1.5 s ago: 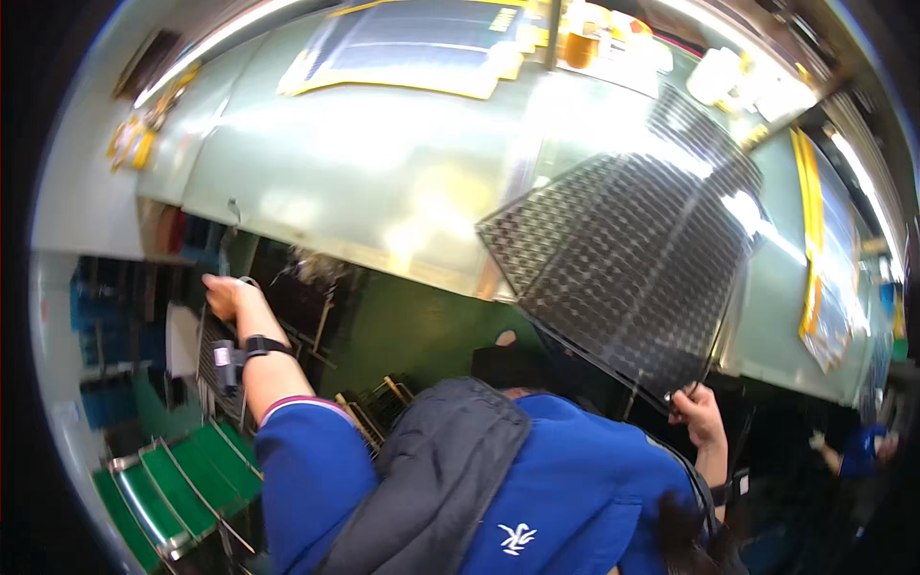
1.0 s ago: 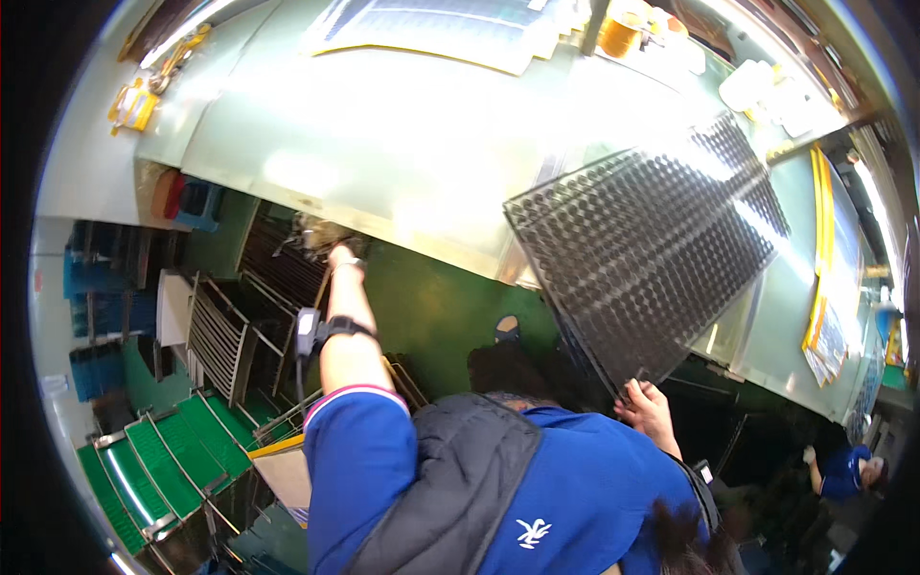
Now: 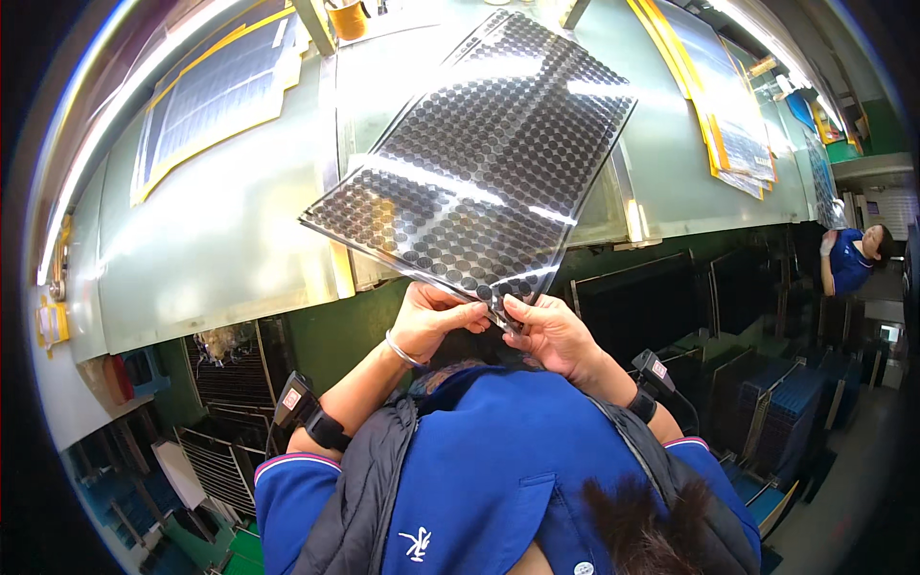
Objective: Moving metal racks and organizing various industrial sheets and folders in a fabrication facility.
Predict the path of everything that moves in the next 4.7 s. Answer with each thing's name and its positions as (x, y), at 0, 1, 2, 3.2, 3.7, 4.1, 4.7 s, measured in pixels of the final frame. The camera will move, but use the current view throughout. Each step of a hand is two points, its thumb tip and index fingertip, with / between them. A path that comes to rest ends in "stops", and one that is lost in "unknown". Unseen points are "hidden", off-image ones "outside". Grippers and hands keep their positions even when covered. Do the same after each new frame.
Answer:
black dot-patterned film sheets: (482, 165) (485, 162) (471, 180) (517, 187) (535, 169) (529, 168) (566, 168)
left hand: (480, 307)/(484, 304) (475, 295)/(477, 300) (458, 310)/(468, 314) (227, 330)/(229, 320) (225, 346)/(226, 356) (232, 366)/(225, 357) (396, 307)/(382, 257)
right hand: (515, 298)/(503, 304) (510, 298)/(499, 304) (521, 297)/(516, 312) (581, 318)/(581, 310) (584, 308)/(584, 305) (576, 305)/(573, 302) (584, 296)/(578, 288)

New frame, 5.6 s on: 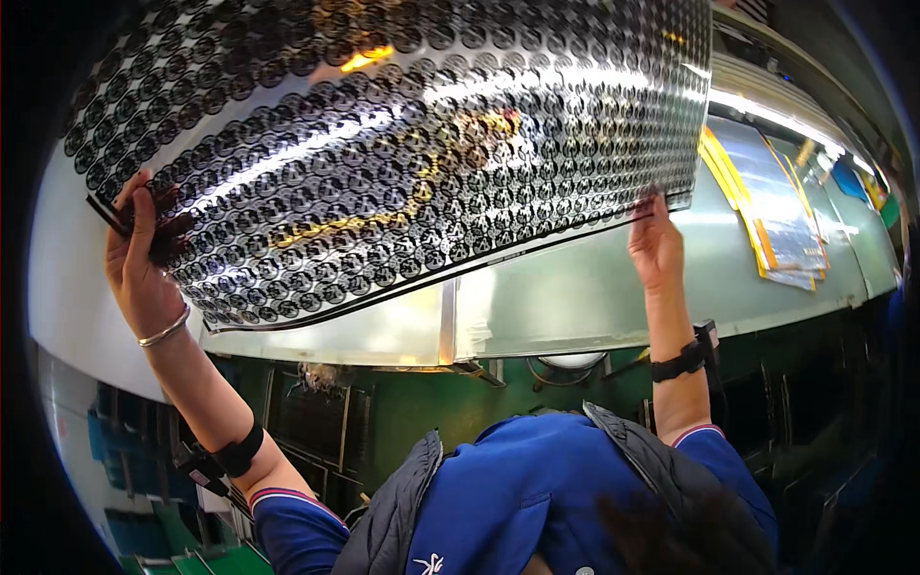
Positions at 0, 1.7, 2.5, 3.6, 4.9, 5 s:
black dot-patterned film sheets: (417, 151) (585, 276) (606, 258) (606, 258) (587, 260) (589, 261)
clear sleeve with orange-taped edges: (769, 198) (769, 198) (763, 196) (751, 184) (756, 202) (756, 202)
clear sleeve with yellow-taped edges: (749, 206) (749, 206) (749, 206) (743, 232) (733, 230) (733, 230)
left hand: (130, 206)/(137, 183) (437, 263)/(434, 262) (750, 244)/(747, 237) (718, 242)/(713, 255) (469, 293)/(443, 287) (469, 293)/(441, 286)
right hand: (660, 198)/(650, 189) (702, 329)/(695, 328) (793, 231)/(792, 234) (807, 223)/(809, 227) (703, 299)/(728, 302) (705, 303)/(724, 307)

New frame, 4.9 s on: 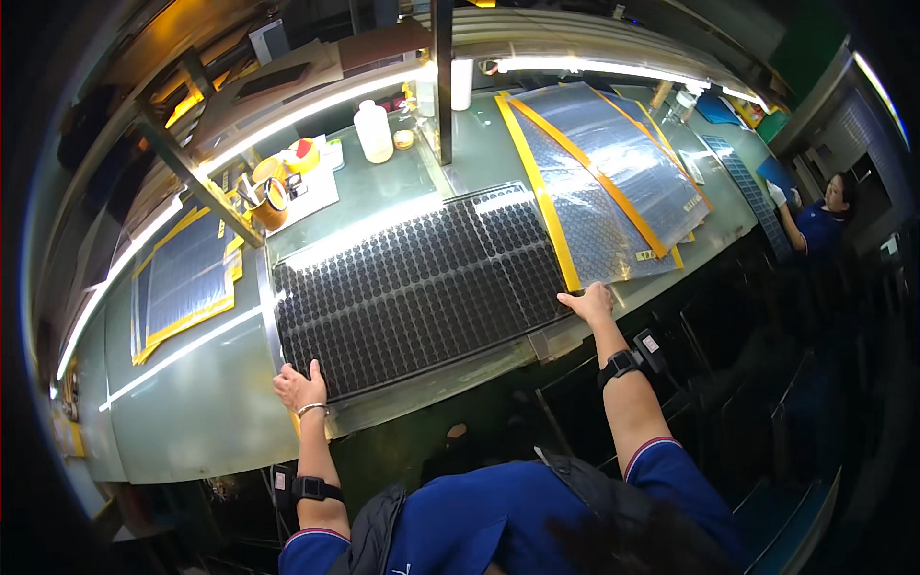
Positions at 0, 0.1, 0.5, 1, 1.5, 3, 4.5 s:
black dot-patterned film sheets: (420, 290) (422, 290) (436, 323) (440, 373) (650, 343) (648, 370) (582, 235)
clear sleeve with yellow-taped edges: (589, 208) (589, 208) (589, 208) (589, 208) (589, 208) (620, 212) (611, 194)
left hand: (311, 365)/(286, 367) (312, 364)/(284, 365) (368, 414)/(357, 420) (390, 433)/(399, 435) (550, 381)/(560, 365) (578, 260)/(599, 240) (640, 236)/(654, 229)
right hand: (562, 298)/(593, 290) (565, 300)/(589, 296) (574, 358)/(577, 348) (566, 402)/(559, 388) (714, 447)/(715, 431) (702, 483)/(703, 470) (627, 273)/(628, 270)

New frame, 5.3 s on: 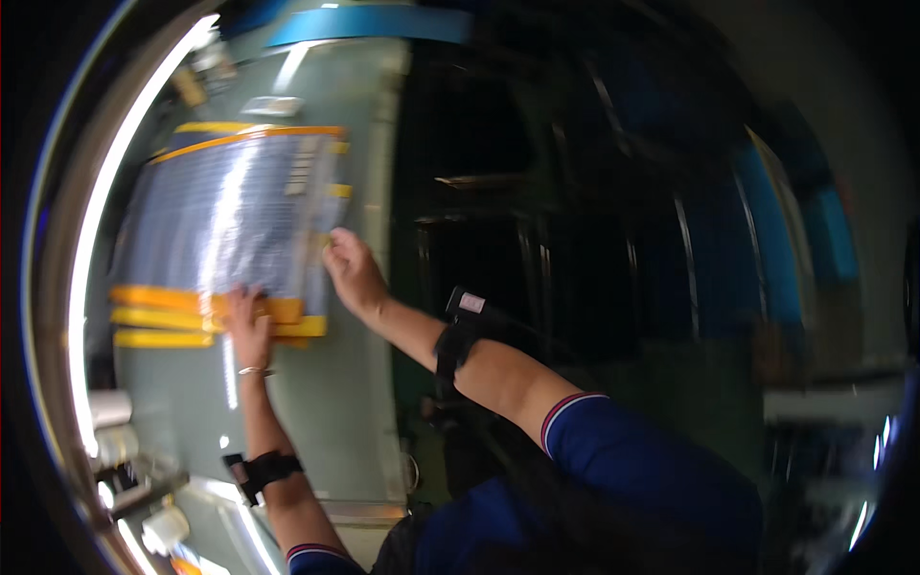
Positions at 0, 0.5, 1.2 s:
clear sleeve with orange-taped edges: (230, 218) (376, 218) hidden
clear sleeve with yellow-taped edges: (230, 266) (363, 262) hidden
left hand: (262, 313)/(257, 284) (484, 346)/(492, 332) (672, 413)/(675, 408)
right hand: (336, 252)/(340, 238) (568, 433)/(564, 429) (643, 457)/(643, 455)

